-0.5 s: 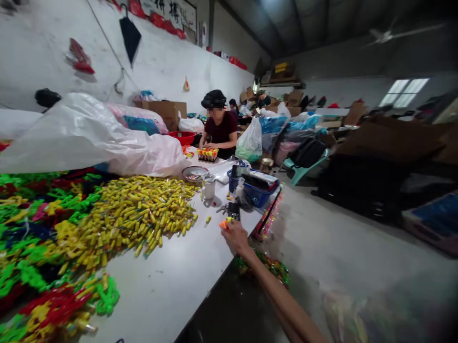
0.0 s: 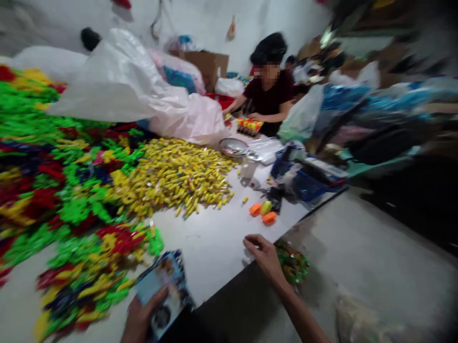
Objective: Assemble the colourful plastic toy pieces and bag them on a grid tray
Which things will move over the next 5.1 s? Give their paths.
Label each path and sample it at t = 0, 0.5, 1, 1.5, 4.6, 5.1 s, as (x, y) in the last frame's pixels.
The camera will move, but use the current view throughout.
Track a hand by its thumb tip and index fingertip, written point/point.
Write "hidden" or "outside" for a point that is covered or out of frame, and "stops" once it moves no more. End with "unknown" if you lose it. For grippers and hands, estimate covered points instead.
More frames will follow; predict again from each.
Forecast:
stack of blue and black printed cards: (165, 295) (188, 261) (222, 237) (212, 238) stops
left hand: (168, 282)/(164, 275) (149, 292)/(137, 267) outside/(102, 342) outside (126, 326)/(134, 299) outside
right hand: (243, 238)/(243, 237) (186, 262)/(188, 253) (218, 237)/(227, 217) outside unknown

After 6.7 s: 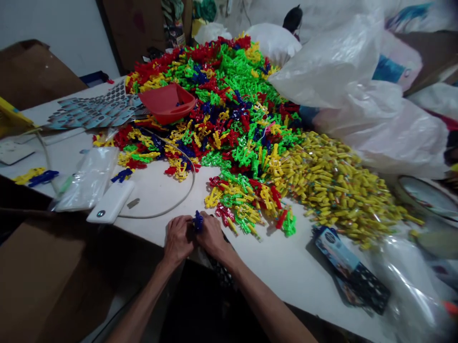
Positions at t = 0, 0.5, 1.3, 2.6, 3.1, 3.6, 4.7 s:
black grid tray: (217, 259) (219, 254) (219, 259) (234, 263) (238, 264) stops
blue toy figure pen: (198, 221) (192, 221) (193, 222) (198, 235) (198, 237) (200, 239) (202, 238)
red toy figure pen: (225, 214) (220, 215) (218, 217) (201, 229) (202, 230) stops
green toy figure pen: hidden hidden (247, 225) (247, 224) (221, 223) (231, 220) (212, 227)
left hand: (194, 232)/(196, 226) (198, 229)/(195, 222) (198, 231)/(197, 221) (211, 229)/(213, 224) (210, 229)/(214, 223) (213, 231)/(214, 216) (215, 230)/(218, 216)
right hand: (198, 226)/(195, 224) (233, 226)/(232, 228) (216, 237)/(219, 235) (253, 231)/(248, 229) (228, 244)/(227, 242) (227, 235)/(226, 234) (240, 229)/(234, 210)

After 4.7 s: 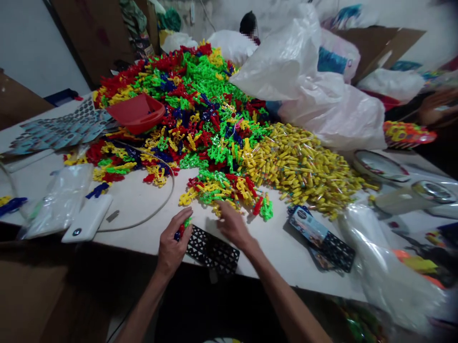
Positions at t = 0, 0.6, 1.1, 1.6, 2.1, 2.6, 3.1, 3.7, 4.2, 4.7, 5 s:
green toy figure pen: (187, 223) (186, 223) (185, 223) (184, 223) (183, 222) (182, 213) (184, 213) (187, 212) (178, 215) (180, 215) hidden
yellow toy figure pen: (223, 208) (200, 219) (203, 214) (193, 235) (189, 235) (184, 235) (178, 235) (183, 234) (172, 239) (175, 236) hidden
green toy figure pen: hidden hidden hidden (209, 201) (207, 199) (204, 219) (194, 222) (190, 225) (179, 226) (183, 222) hidden
green toy figure pen: hidden hidden hidden hidden hidden hidden hidden (213, 193) (210, 190) (198, 214) (185, 223)
left hand: (191, 226)/(193, 212) (185, 224)/(189, 216) (184, 222)/(189, 213) (181, 220)/(189, 211) (187, 228)/(188, 210) (185, 225)/(192, 211) (190, 224)/(194, 211) (194, 226)/(196, 212) (186, 226)/(188, 217) (187, 226)/(190, 213) (191, 222)/(194, 209)
right hand: (220, 221)/(213, 205) (210, 225)/(209, 219) (219, 225)/(215, 220) (190, 244)/(187, 241) (215, 210)/(210, 208) (201, 233)/(201, 230) (192, 228)/(194, 231) (192, 231)/(193, 233) (219, 202)/(217, 202) (191, 226)/(191, 225) (196, 217)/(192, 213)

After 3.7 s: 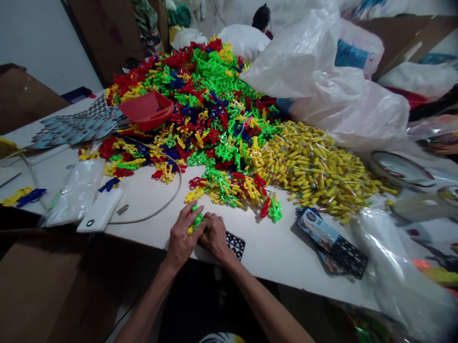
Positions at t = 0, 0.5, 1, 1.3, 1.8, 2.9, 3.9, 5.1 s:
black grid tray: (222, 242) (212, 244) (212, 244) (211, 244) (210, 243) (211, 241) (217, 240) (211, 244)
green toy figure pen: (195, 209) (185, 211) (188, 211) hidden hidden hidden hidden hidden
yellow toy figure pen: (190, 230) (180, 233) (183, 232) hidden hidden hidden hidden hidden
green toy figure pen: (198, 221) (187, 222) (192, 218) hidden hidden hidden hidden hidden
green toy figure pen: (220, 191) (218, 188) (205, 211) (192, 219) (186, 223) (191, 223) (195, 220) (184, 210)
red toy figure pen: hidden (196, 183) (196, 183) (196, 183) (209, 203) hidden hidden (192, 237)
yellow toy figure pen: hidden (191, 195) (191, 195) (191, 195) (191, 195) (184, 195) (206, 223) hidden
green toy figure pen: hidden hidden (229, 198) (229, 198) (229, 198) (229, 198) (229, 198) (202, 214)
left hand: (201, 222)/(203, 209) (193, 223)/(195, 214) (194, 222)/(197, 210) (198, 219)/(201, 206) (192, 217)/(197, 210) (196, 224)/(196, 205) (190, 223)/(196, 206) (196, 223)/(200, 207)
right hand: (199, 228)/(199, 230) (225, 200)/(224, 200) (198, 223)/(197, 221) (202, 214)/(198, 210) (211, 217)/(211, 218) (202, 187)/(198, 190) (198, 233)/(199, 231) (200, 224)/(199, 222)

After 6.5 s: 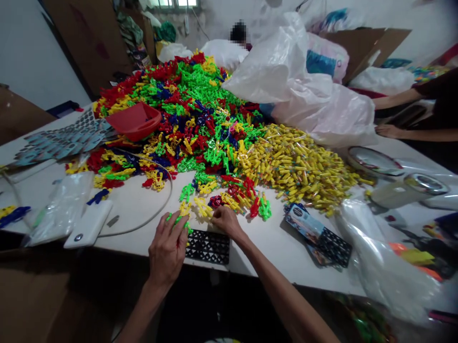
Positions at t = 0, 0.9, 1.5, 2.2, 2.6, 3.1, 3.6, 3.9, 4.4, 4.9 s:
black grid tray: (202, 246) (203, 238) (204, 238) (204, 239) (204, 237) (202, 239) stops
yellow toy figure pen: (203, 210) (204, 233) (188, 244) hidden hidden hidden hidden hidden hidden hidden
yellow toy figure pen: hidden (229, 202) (229, 202) (218, 206) (197, 223) hidden hidden hidden hidden hidden
red toy figure pen: hidden hidden hidden hidden (232, 194) (230, 197) (204, 211) (195, 218) (189, 226) hidden
red toy figure pen: hidden (217, 203) (217, 203) (217, 203) (217, 203) (217, 203) (217, 203) (217, 203) (225, 213) (206, 211)
left hand: (185, 231)/(188, 216) (187, 223)/(191, 210) (189, 224)/(191, 210) (188, 232)/(194, 218) (188, 232)/(194, 217) (192, 227)/(195, 214) (190, 229)/(194, 213) (193, 231)/(196, 210) (194, 224)/(196, 207) (191, 224)/(193, 209)
right hand: (214, 219)/(213, 219) (193, 248)/(197, 242) (193, 249)/(190, 246) (224, 222)/(223, 218) (196, 235)/(194, 232) (226, 213)/(221, 209) (196, 226)/(196, 225) (192, 226)/(191, 223) (241, 215)/(237, 216) (199, 225)/(199, 224)

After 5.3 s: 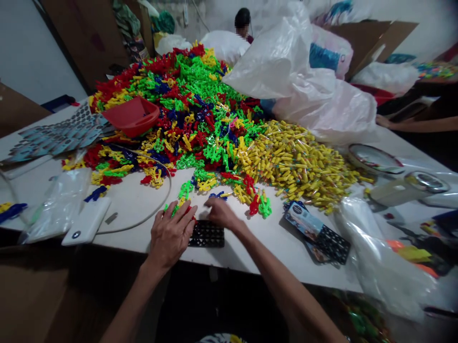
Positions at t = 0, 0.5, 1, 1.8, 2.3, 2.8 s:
blue toy figure pen: (217, 196) (212, 202) (204, 217) (196, 224) (195, 224) (193, 224)
green toy figure pen: (265, 205) (265, 205) (265, 205) (265, 205) (236, 213) (220, 218)
right hand: (210, 212)/(206, 210) (212, 221)/(214, 218) (196, 229)/(197, 227) (267, 201)/(260, 198) (251, 212)/(246, 213) (209, 233)/(211, 231)

